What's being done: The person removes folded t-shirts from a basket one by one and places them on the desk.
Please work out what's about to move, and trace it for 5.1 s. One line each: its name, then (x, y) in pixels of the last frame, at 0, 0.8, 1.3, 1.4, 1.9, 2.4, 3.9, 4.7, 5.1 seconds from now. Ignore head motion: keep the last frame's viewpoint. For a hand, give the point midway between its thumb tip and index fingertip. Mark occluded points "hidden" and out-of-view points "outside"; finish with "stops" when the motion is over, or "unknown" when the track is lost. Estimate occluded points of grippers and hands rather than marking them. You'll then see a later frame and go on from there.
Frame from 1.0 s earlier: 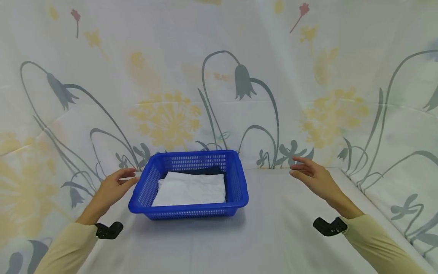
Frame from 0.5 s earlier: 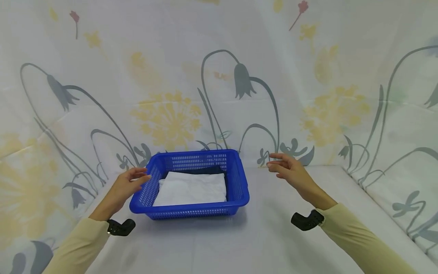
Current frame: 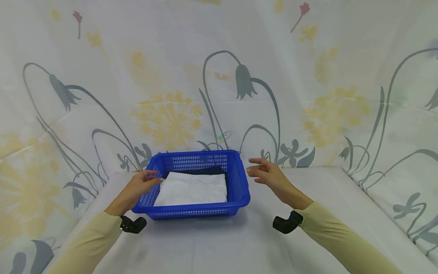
white folded t-shirt: (193, 190) (193, 190) (193, 190) (193, 190) (193, 190) (193, 190) (193, 190) (194, 189) (195, 179)
left hand: (163, 176) (170, 183) (171, 187) (171, 187) (172, 188) (172, 188) (174, 188) (175, 182) (174, 175)
right hand: (250, 165) (225, 178) (218, 184) (217, 184) (217, 188) (217, 186) (216, 188) (214, 182) (217, 172)

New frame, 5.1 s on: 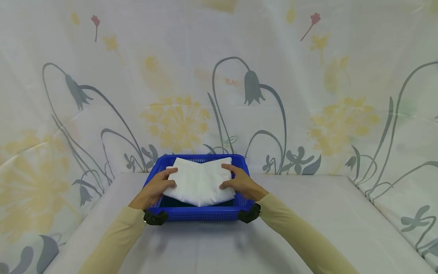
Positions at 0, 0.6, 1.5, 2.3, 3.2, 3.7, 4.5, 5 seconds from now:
white folded t-shirt: (201, 181) (207, 175) (227, 169) (251, 170) (281, 170) (293, 175) (304, 181) (304, 187)
left hand: (180, 177) (184, 171) (199, 167) (221, 168) (248, 168) (262, 173) (275, 179) (277, 185)
right hand: (223, 176) (232, 167) (253, 161) (278, 163) (307, 162) (319, 164) (328, 171) (327, 177)

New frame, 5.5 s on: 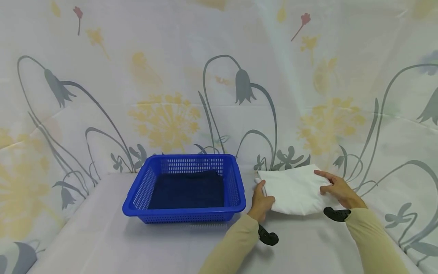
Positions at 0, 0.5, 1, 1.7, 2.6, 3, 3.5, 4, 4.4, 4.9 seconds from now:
left hand: (270, 191) (270, 192) (267, 192) (268, 196) (277, 196) (281, 197) (284, 194) (276, 190) (256, 189) (228, 184)
right hand: (317, 181) (315, 187) (315, 189) (318, 195) unknown

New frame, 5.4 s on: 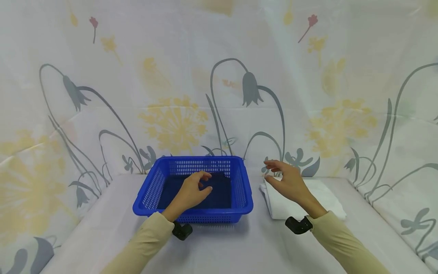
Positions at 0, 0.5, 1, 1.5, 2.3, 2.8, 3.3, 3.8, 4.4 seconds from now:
left hand: (214, 182) (198, 179) (185, 174) (181, 170) (178, 171) (179, 176) (180, 179) (179, 181) (183, 182)
right hand: (266, 169) (246, 168) (232, 167) (224, 170) (220, 174) (219, 180) (219, 184) (217, 186) (216, 187)

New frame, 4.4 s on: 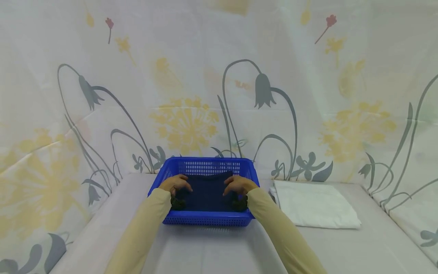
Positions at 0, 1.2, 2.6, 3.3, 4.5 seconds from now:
navy blue folded t-shirt: (208, 194) (208, 191) (221, 175) (238, 181) (288, 213)
left hand: (192, 183) (194, 174) (198, 159) (208, 163) (249, 191)
right hand: (226, 189) (229, 177) (247, 160) (267, 165) (319, 197)

